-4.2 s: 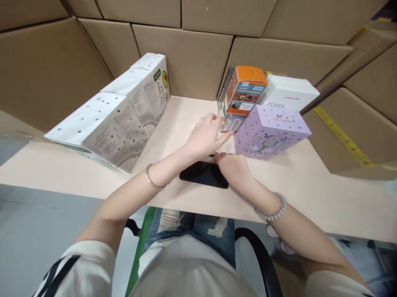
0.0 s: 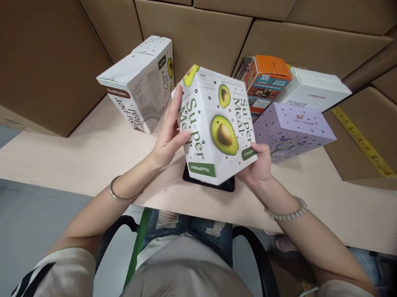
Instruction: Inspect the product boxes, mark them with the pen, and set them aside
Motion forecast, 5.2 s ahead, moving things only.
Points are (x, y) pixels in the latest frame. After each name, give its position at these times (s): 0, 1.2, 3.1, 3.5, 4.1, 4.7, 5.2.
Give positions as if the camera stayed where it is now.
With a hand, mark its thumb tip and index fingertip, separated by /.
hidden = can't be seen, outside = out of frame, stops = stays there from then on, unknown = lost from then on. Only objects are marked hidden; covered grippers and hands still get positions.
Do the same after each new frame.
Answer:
white avocado Super Meal box: (214, 124) (212, 135) (196, 118) (196, 113) (196, 108) (212, 124) (208, 129)
black pen: hidden hidden hidden hidden (224, 158) (292, 162) (273, 128)
left hand: (185, 141)/(183, 90) (197, 135)/(191, 101) (172, 121)/(180, 92) unknown
right hand: (246, 139)/(227, 128) (225, 155)/(232, 122) (255, 150)/(249, 114) (235, 141)/(227, 147) (235, 157)/(235, 155) (213, 138)/(227, 140) (203, 126)/(215, 131)

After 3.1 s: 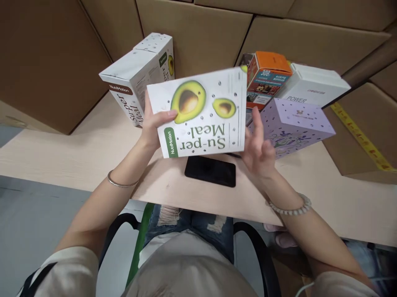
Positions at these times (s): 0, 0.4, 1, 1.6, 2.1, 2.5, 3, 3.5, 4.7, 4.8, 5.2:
white avocado Super Meal box: (198, 113) (199, 109) (199, 104) (215, 120) (209, 125) (210, 121) (201, 115) (203, 112) (204, 106) stops
black pen: hidden hidden (226, 153) (295, 148) (275, 119) (284, 116) (210, 162) (212, 150) stops
black smartphone: (210, 171) (210, 171) (210, 171) (210, 171) (210, 171) (210, 171) (210, 171) (210, 171) (248, 134) (249, 132) (244, 132)
right hand: (257, 143)/(250, 109) (237, 136)/(228, 143) (237, 153)/(236, 151) (216, 132)/(229, 134) (205, 121)/(217, 126) (208, 127)/(227, 132) (230, 153)/(220, 152) (222, 164)/(219, 156) (228, 174)/(250, 129) (228, 173)/(253, 128) (227, 168)/(250, 127)

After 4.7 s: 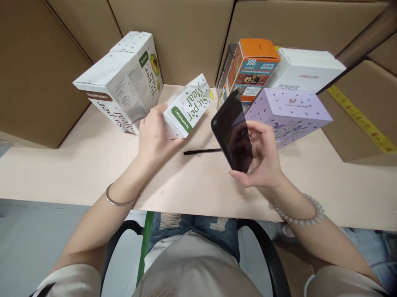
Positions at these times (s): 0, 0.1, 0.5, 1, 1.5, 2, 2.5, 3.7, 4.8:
white avocado Super Meal box: (189, 106) (188, 106) (188, 107) (186, 104) (180, 99) (180, 77) (197, 84) (211, 68) (211, 68)
white chocolate Super Meal box: (114, 89) (114, 89) (114, 89) (114, 89) (114, 89) (114, 89) (114, 89) (114, 89) (123, 104)
black smartphone: (233, 134) (233, 133) (230, 132) (221, 141) (198, 167) (193, 172) (193, 173) (199, 162) (201, 159)
left hand: (187, 135)/(169, 107) (186, 136)/(170, 108) (184, 136)/(170, 108) (187, 132)/(166, 105) (173, 134)/(152, 97) (185, 105)/(167, 75) (193, 105)/(197, 65) (203, 104)/(206, 85) (143, 112)/(92, 80)
right hand: (221, 176)/(239, 126) (221, 174)/(242, 125) (219, 170)/(239, 123) (216, 176)/(227, 130) (209, 185)/(198, 155) (205, 187)/(190, 160) (205, 187)/(189, 160) (208, 175)/(198, 153) (211, 156)/(207, 147)

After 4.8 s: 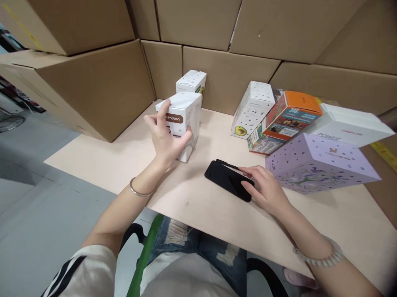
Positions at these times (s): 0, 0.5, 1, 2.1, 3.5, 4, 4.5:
white chocolate Super Meal box: (182, 122) (243, 166) (244, 159) (238, 168) (232, 168) (231, 168) (244, 153)
left hand: (192, 130)/(167, 102) (217, 182)/(210, 127) (212, 143)/(209, 121) (210, 141)/(220, 148) (204, 167)/(212, 137) (205, 164)/(206, 130) (202, 164)/(208, 134)
right hand: (241, 180)/(237, 171) (237, 198)/(236, 173) (256, 178)/(285, 153) (247, 204)/(245, 193) unknown

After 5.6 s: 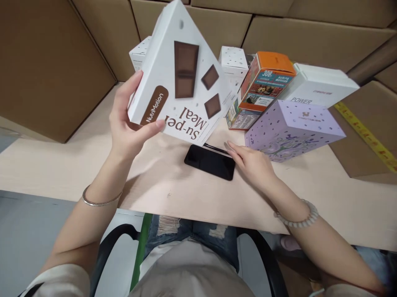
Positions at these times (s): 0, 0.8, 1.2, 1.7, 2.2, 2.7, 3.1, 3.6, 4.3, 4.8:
white chocolate Super Meal box: (181, 78) (183, 119) (183, 117) (183, 116) (176, 106) (176, 107) (176, 107) (178, 112) stops
black pen: (220, 150) (219, 150) (254, 164) (264, 165) (211, 138) (213, 131) (210, 133) (203, 165) (219, 153) (213, 150)
left hand: (163, 129)/(140, 75) (167, 131)/(155, 93) (176, 133)/(159, 97) (179, 134)/(164, 102) (176, 134)/(162, 98) (174, 131)/(164, 97) (175, 132)/(164, 97) (176, 133)/(163, 95) (177, 134)/(159, 94) (174, 132)/(155, 93)
right hand: (229, 149)/(226, 144) (233, 151)/(232, 149) (233, 154)/(235, 151) (220, 143)/(214, 149) (161, 126)/(167, 125) (162, 122)/(167, 128) (162, 122)/(166, 128) (187, 134)/(193, 136) (249, 151)/(241, 155) (233, 154)/(234, 157)

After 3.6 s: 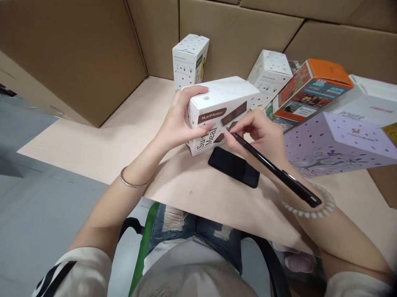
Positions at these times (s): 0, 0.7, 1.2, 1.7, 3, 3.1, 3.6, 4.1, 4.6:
white chocolate Super Meal box: (218, 111) (218, 112) (218, 112) (219, 112) (214, 109) (214, 109) (216, 109) (218, 106) (219, 102)
black pen: (272, 167) (257, 154) (245, 151) (242, 153) stops
black smartphone: (233, 167) (233, 167) (233, 167) (232, 164) (272, 147) (268, 149) (259, 151) (237, 165) (215, 170)
left hand: (212, 131)/(206, 92) (213, 132)/(204, 91) (209, 130)/(199, 89) (210, 131)/(201, 90) (214, 130)/(202, 90) (214, 131)/(202, 91) (216, 131)/(202, 90) (210, 143)/(205, 88) (211, 131)/(215, 90)
right hand: (226, 134)/(233, 136) (279, 160)/(267, 163) (259, 160)/(258, 163) (235, 177)/(240, 162) (246, 185)/(292, 141) (244, 184)/(288, 142) (238, 185)/(281, 142) (237, 188)/(247, 149) (223, 185)/(218, 161)

